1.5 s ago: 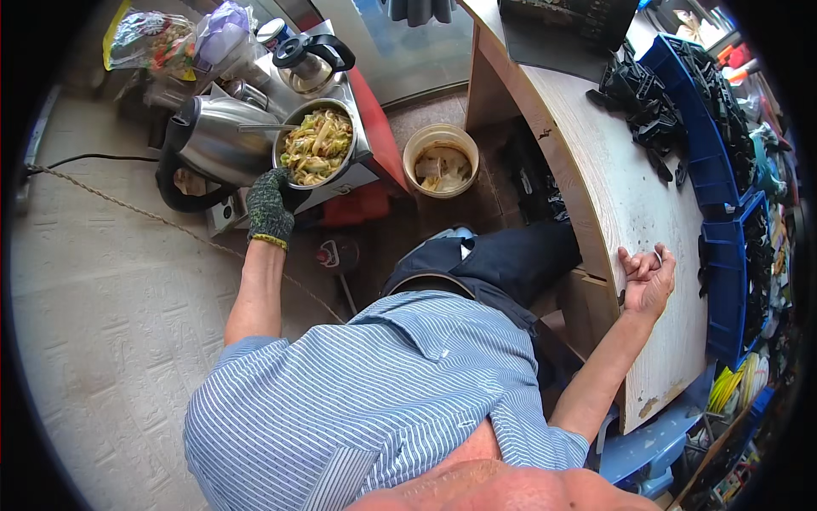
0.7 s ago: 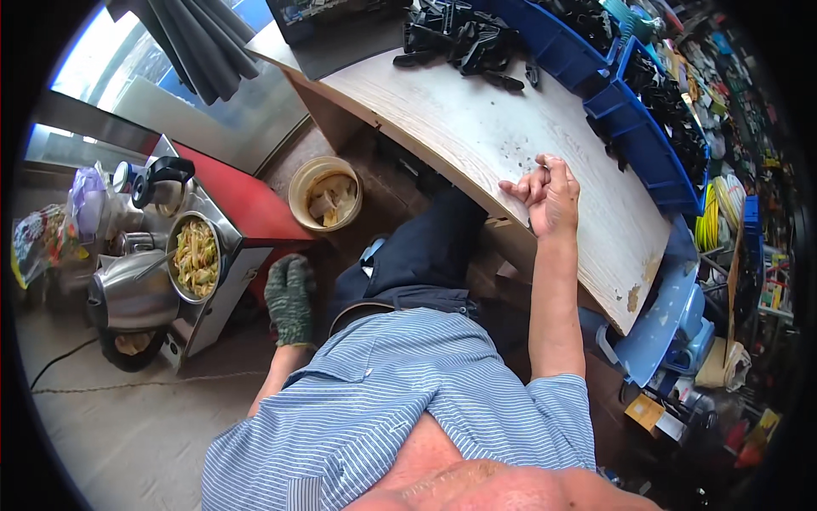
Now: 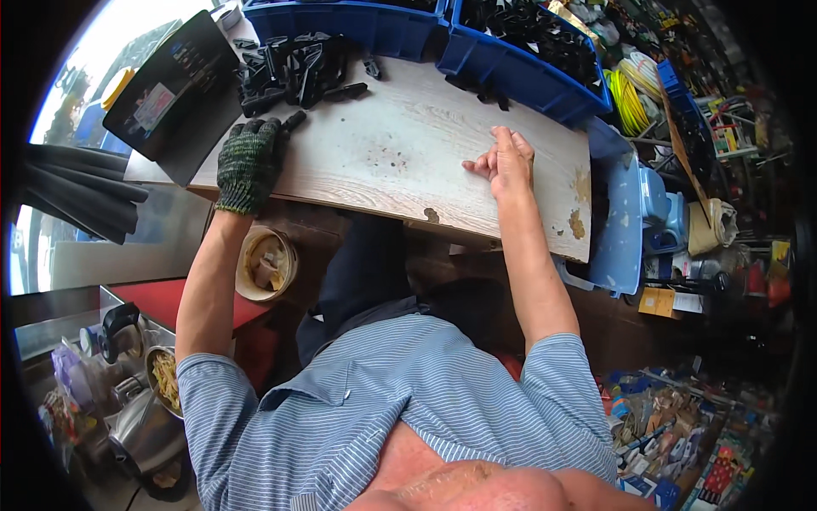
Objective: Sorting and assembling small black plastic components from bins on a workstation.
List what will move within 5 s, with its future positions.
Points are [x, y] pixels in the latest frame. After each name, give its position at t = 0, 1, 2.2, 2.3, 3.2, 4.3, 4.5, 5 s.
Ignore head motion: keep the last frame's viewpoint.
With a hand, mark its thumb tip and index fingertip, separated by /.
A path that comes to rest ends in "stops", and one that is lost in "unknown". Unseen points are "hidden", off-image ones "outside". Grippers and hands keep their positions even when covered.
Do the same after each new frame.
black plastic clip body: [291, 124] [405, 126] hidden hidden [405, 122] [469, 165] stops
small black plastic lever: [502, 102] [499, 99] [481, 114] [460, 128] [466, 153] [474, 155] [472, 158] [464, 155]
left hand: [282, 134]/[276, 127] [394, 133]/[386, 126] [414, 139]/[413, 122] [438, 148]/[431, 126] [396, 132]/[386, 125] [452, 171]/[450, 146] [450, 175]/[446, 146] [446, 181]/[446, 145]
right hand: [493, 126]/[489, 130] [494, 95]/[500, 102] [490, 112]/[483, 126] [468, 126]/[464, 138] [477, 139]/[468, 159] [488, 146]/[477, 162] [486, 148]/[478, 166] [474, 147]/[474, 168]

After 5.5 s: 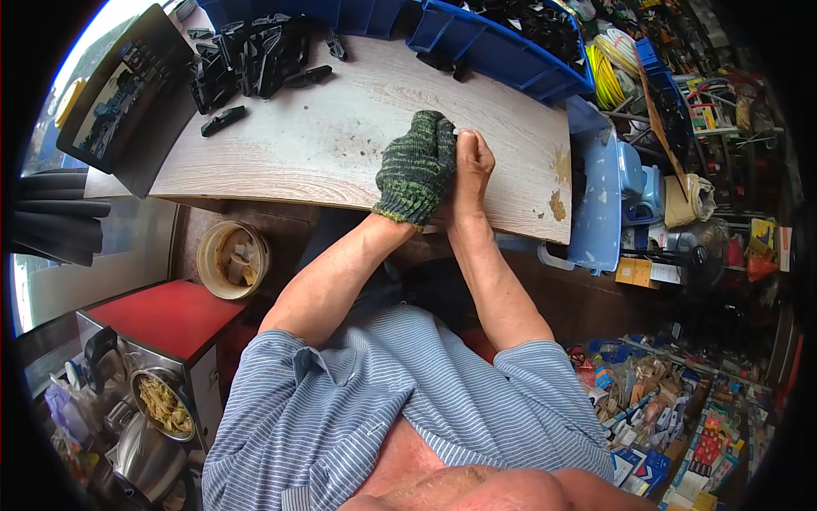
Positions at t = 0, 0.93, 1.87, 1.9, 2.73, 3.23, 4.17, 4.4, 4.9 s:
black plastic clip body: [476, 136] [528, 122] hidden hidden hidden hidden hidden hidden hidden
black plastic clip body: [223, 121] hidden [380, 113] [380, 113] [363, 121] [377, 113] hidden hidden [552, 132]
black plastic clip body: [308, 77] [308, 77] [308, 77] [308, 77] [308, 77] [308, 77] [308, 77] [308, 77] [330, 70]
small black plastic lever: hidden hidden [463, 76] [464, 76] [427, 135] [439, 138] hidden hidden hidden
left hand: [446, 150]/[443, 133] [245, 119]/[227, 113] [371, 129]/[378, 111] [371, 129]/[377, 110] [422, 144]/[421, 132] [366, 123]/[359, 111] [455, 147]/[445, 123] [458, 149]/[444, 125] [321, 80]/[321, 65]
right hand: [463, 132]/[460, 153] [547, 122]/[532, 129] [459, 60]/[472, 75] [460, 61]/[472, 76] [427, 123]/[428, 140] [450, 123]/[437, 140] [465, 135]/[464, 155] [462, 136]/[462, 156] [577, 132]/[562, 138]

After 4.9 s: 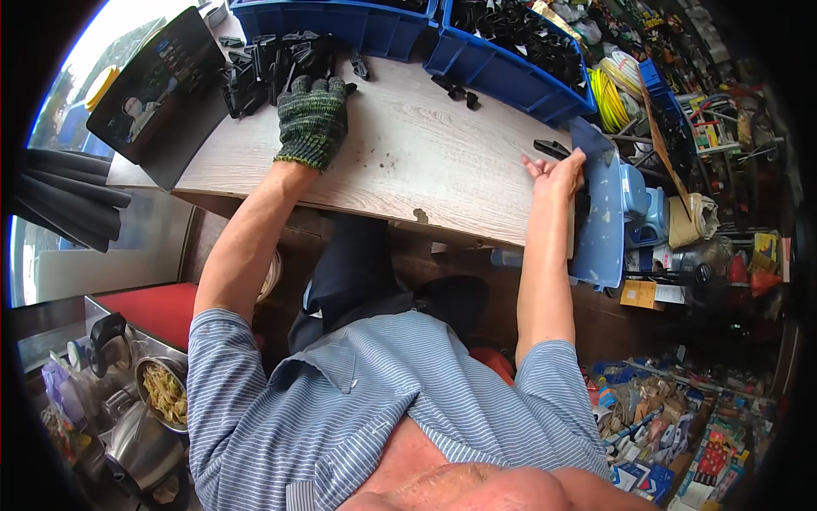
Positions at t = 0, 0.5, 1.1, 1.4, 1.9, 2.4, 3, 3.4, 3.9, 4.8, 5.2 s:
black plastic clip body: [349, 89] [378, 109] [381, 113] [374, 116] [374, 116] [408, 135] [448, 159] [470, 154] [492, 150] hidden hidden
black plastic clip body: hidden hidden hidden [338, 89] [338, 89] [338, 89] [338, 89] [338, 89] [354, 97] [395, 120] [389, 116]
small black plastic lever: [472, 101] [472, 101] [468, 95] [434, 134] [429, 153] [432, 147] [458, 146] hidden hidden hidden hidden
left hand: [340, 97]/[340, 84] [373, 112]/[371, 102] [381, 111]/[374, 95] [429, 138]/[430, 111] [435, 139]/[428, 133] [406, 121]/[385, 102] [432, 161]/[431, 151] [451, 154]/[446, 134] [378, 89]/[356, 70] [394, 133]/[395, 112] [389, 128]/[393, 110]
right hand: [575, 149]/[561, 155] [493, 109]/[498, 121] [470, 95]/[477, 113] [452, 125]/[452, 144] [442, 133]/[439, 145] [445, 133]/[443, 156] [472, 135]/[456, 149] [464, 144]/[462, 163] [513, 140]/[500, 153] [456, 94]/[463, 102] [462, 105]/[462, 113]

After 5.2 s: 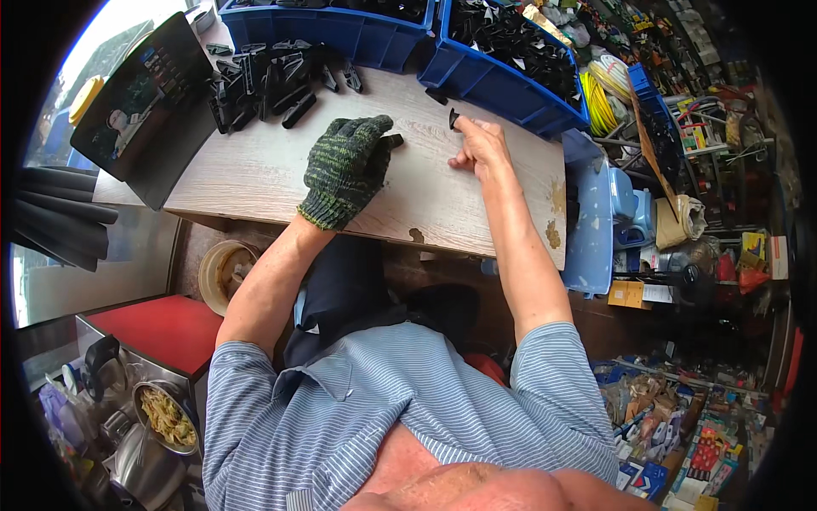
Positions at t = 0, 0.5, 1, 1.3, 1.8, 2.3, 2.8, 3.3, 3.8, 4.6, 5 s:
black plastic clip body: [392, 142] [384, 154] [384, 154] [409, 151] [453, 177] [509, 167] [539, 164] hidden hidden hidden hidden
black plastic clip body: [299, 110] [299, 110] [299, 110] [299, 110] [299, 110] [299, 110] [315, 109] [333, 119] [359, 134] [391, 146] [388, 134]
small black plastic lever: [453, 119] [433, 166] [432, 171] [449, 166] [452, 162] hidden hidden hidden hidden hidden hidden
left hand: [386, 145]/[389, 127] [417, 164]/[423, 143] [409, 143]/[395, 126] [392, 152]/[396, 142] [429, 173]/[434, 161] [453, 170]/[438, 149] [309, 123]/[300, 110] [327, 124]/[314, 127] [354, 133]/[339, 137] [377, 164]/[387, 152] [383, 150]/[395, 133]
right hand: [457, 118]/[456, 126] [444, 153]/[428, 163] [436, 153]/[434, 171] [458, 152]/[442, 164] [461, 156]/[446, 164] [455, 156]/[450, 172] [567, 162]/[550, 164] [479, 117]/[482, 124] [431, 96]/[443, 93] [426, 98]/[439, 96] [444, 100]/[443, 110]

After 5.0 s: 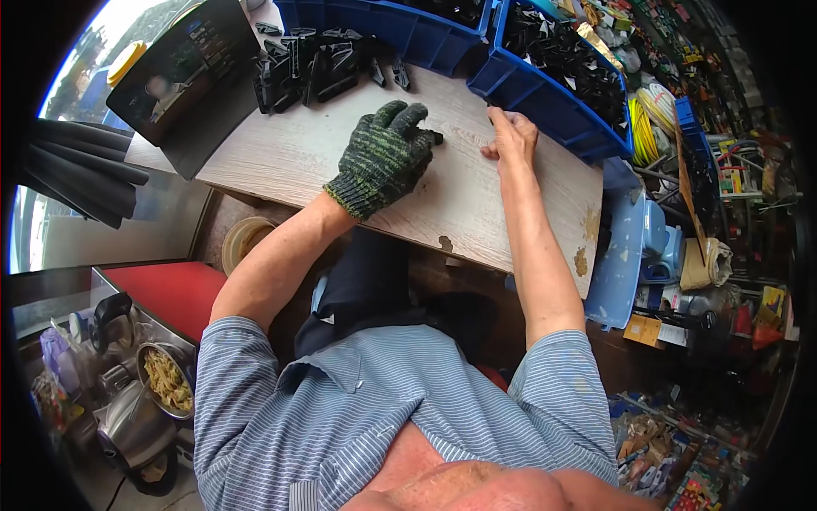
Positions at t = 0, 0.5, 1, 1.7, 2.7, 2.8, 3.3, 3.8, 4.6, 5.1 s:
black plastic clip body: [430, 137] [417, 134] [428, 137] [467, 173] [512, 169] [556, 164] hidden hidden hidden hidden
black plastic clip body: [336, 88] [336, 88] [336, 88] [336, 88] [336, 88] [341, 92] [370, 110] [383, 121] [416, 137] [397, 140]
small black plastic lever: [490, 109] [450, 161] [473, 168] [480, 168] hidden hidden hidden hidden hidden hidden
small black plastic lever: hidden hidden hidden hidden hidden hidden hidden [496, 104] [478, 132] [458, 164]
left hand: [423, 152]/[437, 136] [444, 171]/[443, 159] [417, 140]/[408, 120] [450, 162]/[448, 156] [387, 108]/[367, 85] [344, 99]/[333, 87] [360, 117]/[357, 107] [380, 121]/[361, 126] [403, 136]/[403, 117] [452, 159]/[454, 146]
right hand: [490, 109]/[488, 119] [451, 152]/[449, 168] [482, 154]/[471, 174] [494, 162]/[480, 176] [533, 163]/[517, 173] [576, 167]/[558, 168] [542, 138]/[541, 145] [492, 100]/[500, 107] [485, 130]/[484, 137] [466, 160]/[460, 167]

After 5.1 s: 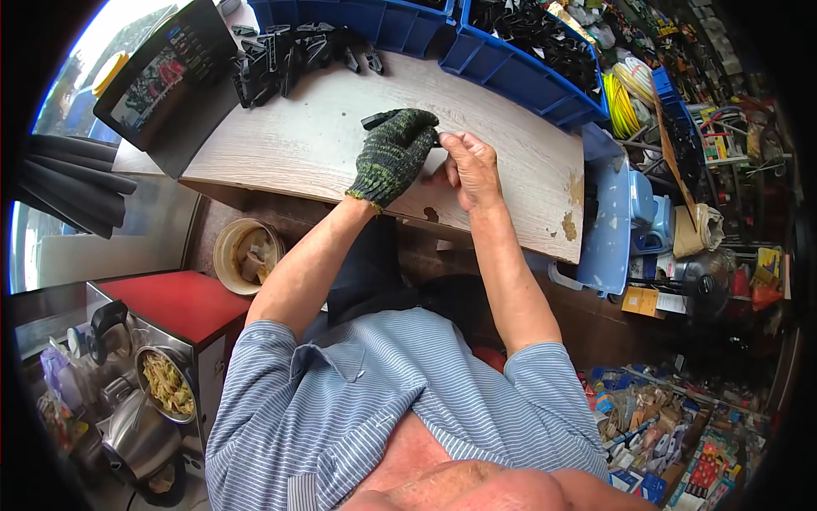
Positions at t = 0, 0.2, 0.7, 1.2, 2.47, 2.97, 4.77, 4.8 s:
black plastic clip body: [379, 120] [379, 120] [399, 119] [449, 151] hidden hidden hidden hidden
small black plastic lever: [437, 139] [430, 139] [455, 138] [459, 142] hidden hidden hidden hidden
left hand: [430, 135]/[432, 123] [425, 125]/[425, 120] [389, 127]/[378, 117] [432, 145]/[433, 135] [462, 163]/[461, 143] [457, 159]/[458, 141] [560, 60]/[537, 41] [559, 60]/[536, 41]
right hand: [444, 135]/[439, 143] [436, 133]/[431, 146] [469, 127]/[457, 151] [476, 136]/[459, 150] [616, 222]/[606, 217] [552, 217]/[544, 219] [571, 186]/[563, 192] [571, 186]/[563, 193]

